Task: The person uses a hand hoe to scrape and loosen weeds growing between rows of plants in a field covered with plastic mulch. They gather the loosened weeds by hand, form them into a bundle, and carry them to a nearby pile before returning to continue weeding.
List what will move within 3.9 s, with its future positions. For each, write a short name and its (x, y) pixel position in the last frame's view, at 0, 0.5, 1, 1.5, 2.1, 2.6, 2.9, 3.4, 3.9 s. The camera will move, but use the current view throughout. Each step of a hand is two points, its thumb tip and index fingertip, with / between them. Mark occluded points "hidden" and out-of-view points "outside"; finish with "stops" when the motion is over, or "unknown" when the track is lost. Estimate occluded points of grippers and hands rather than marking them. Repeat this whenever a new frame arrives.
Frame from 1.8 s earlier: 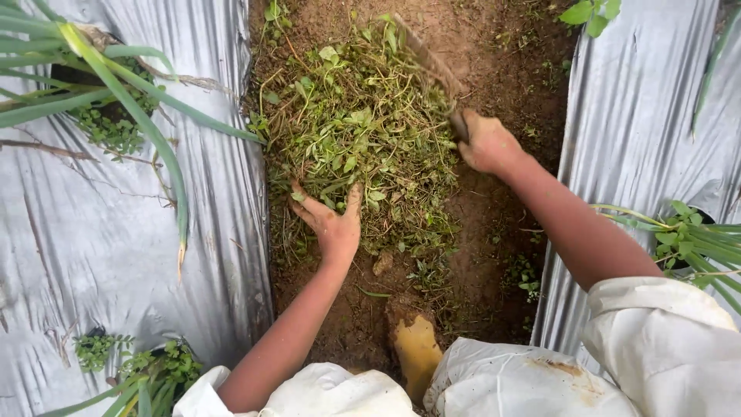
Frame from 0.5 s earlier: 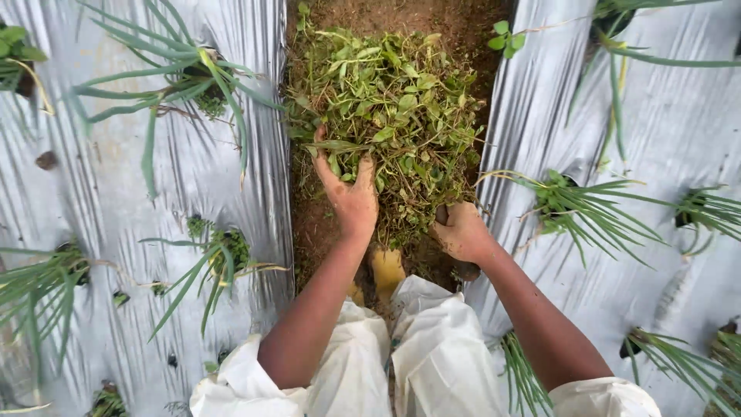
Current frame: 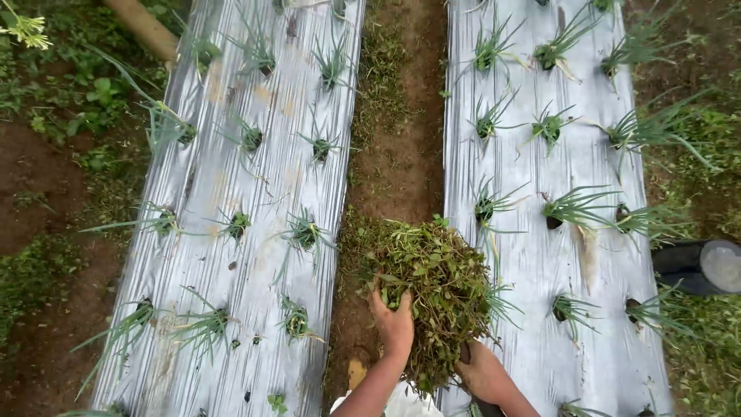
hand hoe with flat blade and dark handle: (463, 350) (478, 382) (499, 384) (518, 390) outside outside outside outside outside
large bundle of green weeds: (428, 292) (433, 319) (457, 318) (504, 311) outside outside outside outside outside
left hand: (408, 292)/(372, 287) (402, 317)/(363, 309) (425, 311)/(386, 296) (477, 293)/(440, 267) (565, 387)/(539, 337) outside outside outside outside
right hand: (460, 363)/(466, 364) (474, 405)/(486, 401) (495, 408)/(507, 404) (506, 412)/(525, 415) outside outside outside outside outside

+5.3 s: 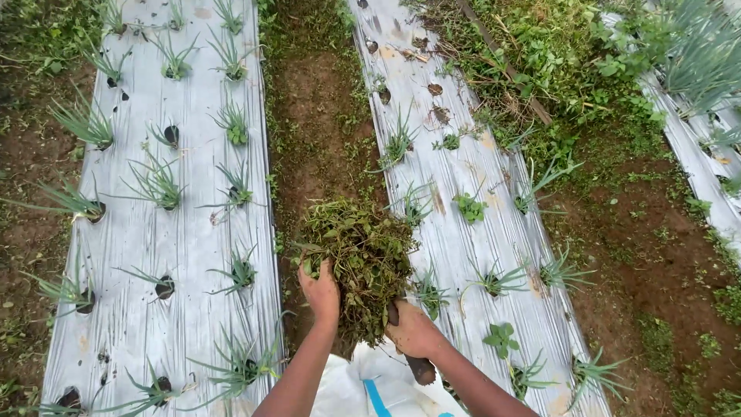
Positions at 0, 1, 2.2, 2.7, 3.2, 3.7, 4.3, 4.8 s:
hand hoe with flat blade and dark handle: (391, 309) (326, 2) outside outside outside outside stops
large bundle of green weeds: (357, 264) outside outside outside outside stops
left hand: (325, 260)/(300, 263) outside outside outside outside outside outside outside
right hand: (390, 327)/(396, 323) (324, 12)/(327, 10) outside outside outside outside stops

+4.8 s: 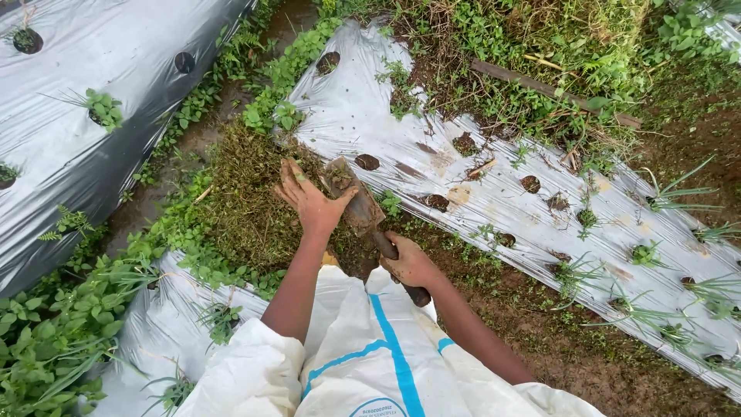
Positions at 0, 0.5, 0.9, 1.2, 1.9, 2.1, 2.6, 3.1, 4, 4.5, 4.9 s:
hand hoe with flat blade and dark handle: (369, 222) (380, 221) (384, 222) (405, 224) (584, 354) (590, 391) outside outside outside outside outside
left hand: (356, 188)/(290, 163) (351, 198)/(292, 170) (371, 201)/(316, 176) (311, 199)/(304, 192) (476, 225)/(475, 223) (532, 254)/(529, 253) (591, 296)/(582, 294) (716, 360)/(706, 357) outside outside outside
right hand: (382, 258)/(382, 236) (390, 260)/(388, 243) (393, 263)/(392, 246) (414, 263)/(413, 245) (571, 365)/(564, 365) (576, 394)/(563, 396) outside outside outside outside outside

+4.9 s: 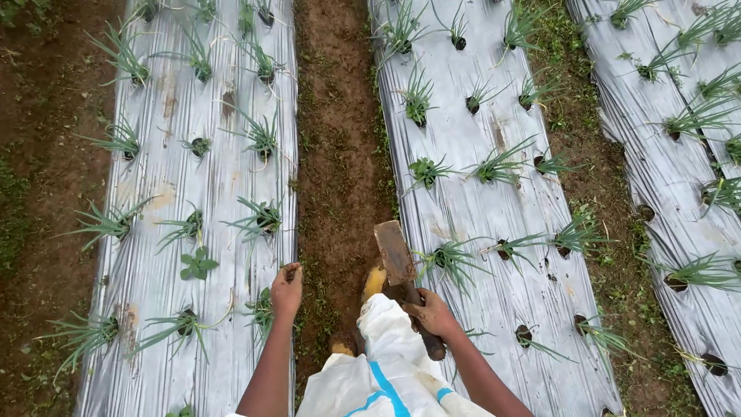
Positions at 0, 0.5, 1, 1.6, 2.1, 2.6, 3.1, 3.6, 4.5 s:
hand hoe with flat blade and dark handle: (404, 278) (412, 139) (375, 32) outside outside outside outside outside outside
left hand: (297, 269)/(298, 265) (293, 201)/(293, 202) (266, 104)/(265, 109) outside outside outside outside outside outside
right hand: (403, 307)/(406, 303) (416, 163)/(422, 164) (376, 51)/(382, 53) outside/(390, 1) outside outside outside outside outside

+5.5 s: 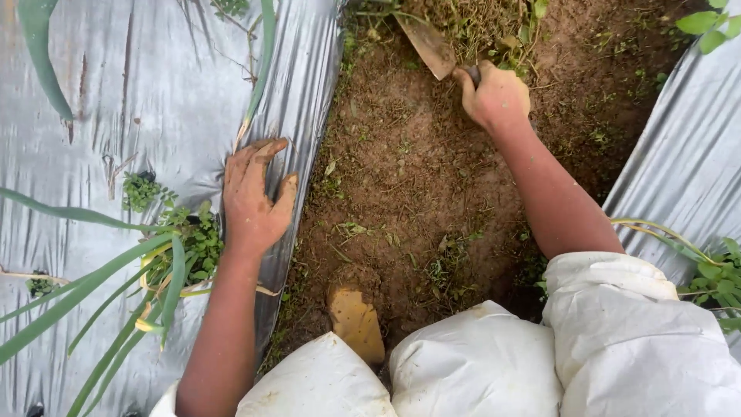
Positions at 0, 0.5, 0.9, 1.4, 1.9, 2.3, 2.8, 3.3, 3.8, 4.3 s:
hand hoe with flat blade and dark handle: (442, 63) (430, 163) (501, 80) (454, 190) (520, 68) (473, 44) outside outside outside outside
small clump of loose weeds: (486, 25) (504, 38) (525, 53) (527, 33) outside outside outside outside outside outside
left hand: (289, 173)/(283, 144) (283, 172)/(280, 147) (285, 168)/(280, 145) (293, 156)/(275, 131) (269, 129)/(259, 105) (262, 103)/(241, 86) (257, 71)/(242, 60) (257, 75)/(239, 70) (248, 127)/(223, 111) outside
right hand: (458, 75)/(479, 82) (455, 162)/(470, 161) (509, 100)/(526, 106) (475, 209)/(489, 208) (534, 91)/(558, 92) (491, 66)/(510, 63) outside outside outside outside

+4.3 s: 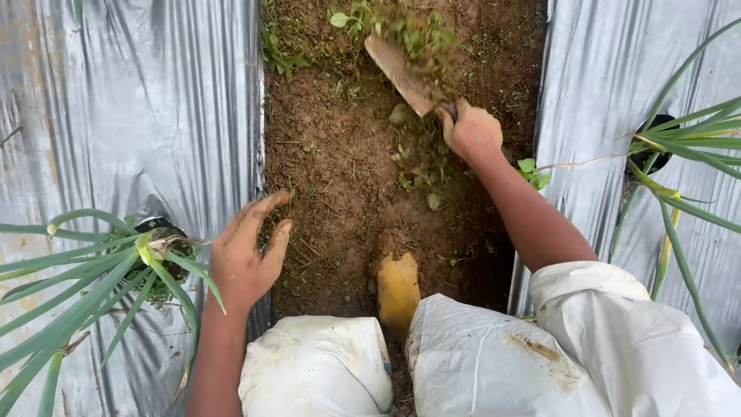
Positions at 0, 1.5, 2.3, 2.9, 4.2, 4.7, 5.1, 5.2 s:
hand hoe with flat blade and dark handle: (420, 95) (415, 68) (410, 91) (399, 37) outside (371, 104) (370, 21) outside
small clump of loose weeds: (411, 37) outside outside outside outside outside outside outside
left hand: (286, 222)/(286, 193) (245, 123)/(200, 93) (252, 107)/(205, 78) (243, 90)/(204, 79) (208, 20)/outside (210, 17)/outside (225, 22)/outside (222, 21)/outside
right hand: (442, 115)/(457, 115) (413, 105)/(414, 90) (435, 118)/(445, 121) (415, 44)/(432, 47) outside (392, 95)/(408, 92) (395, 16)/(411, 23) outside

